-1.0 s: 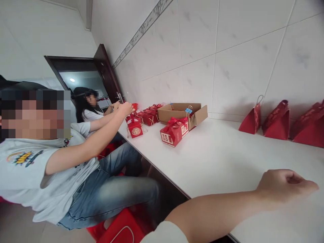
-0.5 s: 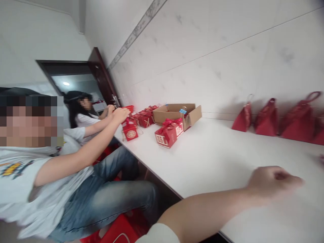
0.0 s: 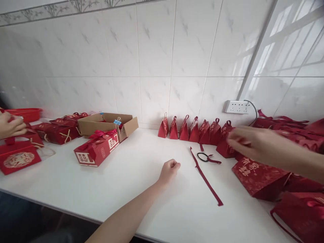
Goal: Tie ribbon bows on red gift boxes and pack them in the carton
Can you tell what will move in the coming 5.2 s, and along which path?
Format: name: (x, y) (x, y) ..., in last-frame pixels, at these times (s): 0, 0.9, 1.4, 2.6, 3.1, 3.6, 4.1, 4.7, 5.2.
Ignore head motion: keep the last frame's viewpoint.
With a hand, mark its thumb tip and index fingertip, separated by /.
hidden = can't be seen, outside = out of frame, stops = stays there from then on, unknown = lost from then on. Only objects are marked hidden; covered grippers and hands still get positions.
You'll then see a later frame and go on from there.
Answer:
small red gift box with ribbon bow: (92, 152) (92, 155) (158, 171) (175, 153) (174, 154) (174, 155) (175, 158) (179, 159) (179, 159)
left hand: (180, 164)/(176, 169) (97, 154)/(71, 149) (156, 181)/(146, 157) (171, 158)/(167, 143) (175, 154)/(165, 144) (174, 154)/(164, 145) (176, 156)/(167, 145) (174, 155)/(168, 148) (174, 156)/(170, 155)
right hand: (225, 139)/(225, 139) (172, 157)/(169, 158) (180, 155)/(176, 157) (182, 163)/(181, 169) (179, 170)/(175, 175) (180, 170)/(178, 177) (187, 161)/(191, 161) (191, 156)/(189, 166) (192, 156)/(188, 166)

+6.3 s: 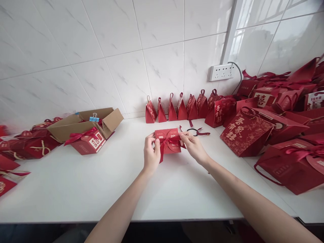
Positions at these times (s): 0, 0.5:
right hand: (180, 132)/(182, 147) (174, 152)/(176, 127)

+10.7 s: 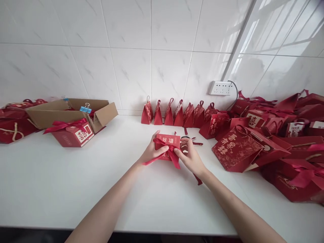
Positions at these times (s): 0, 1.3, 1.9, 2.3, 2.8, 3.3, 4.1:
left hand: (169, 145)/(160, 131) (173, 155)/(162, 130) (178, 157)/(176, 158) (174, 154)/(177, 156) (161, 141)/(160, 140) (157, 137)/(156, 140) (162, 139)/(159, 148)
right hand: (175, 148)/(179, 143) (185, 140)/(187, 146) (185, 140)/(186, 147) (185, 140)/(186, 147) stops

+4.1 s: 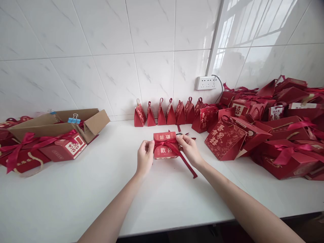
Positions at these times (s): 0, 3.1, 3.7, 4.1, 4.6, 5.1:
red floral gift box with strap loop: (225, 139) (225, 139) (202, 140) (160, 150) (155, 160) (154, 162)
right hand: (177, 135)/(179, 143) (265, 186)/(266, 169) (212, 131)/(212, 128) (169, 143)/(169, 139) (164, 157)/(160, 145) (165, 159)/(161, 155)

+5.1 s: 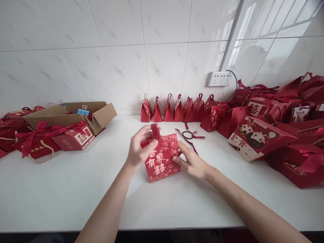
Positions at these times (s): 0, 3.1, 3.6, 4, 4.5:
red floral gift box with strap loop: (161, 158) (170, 174) (170, 174) (174, 172) (178, 170)
left hand: (157, 140)/(158, 128) (178, 151)/(177, 144) (179, 152)/(177, 144) (171, 150)/(166, 139) (78, 142)/(59, 134)

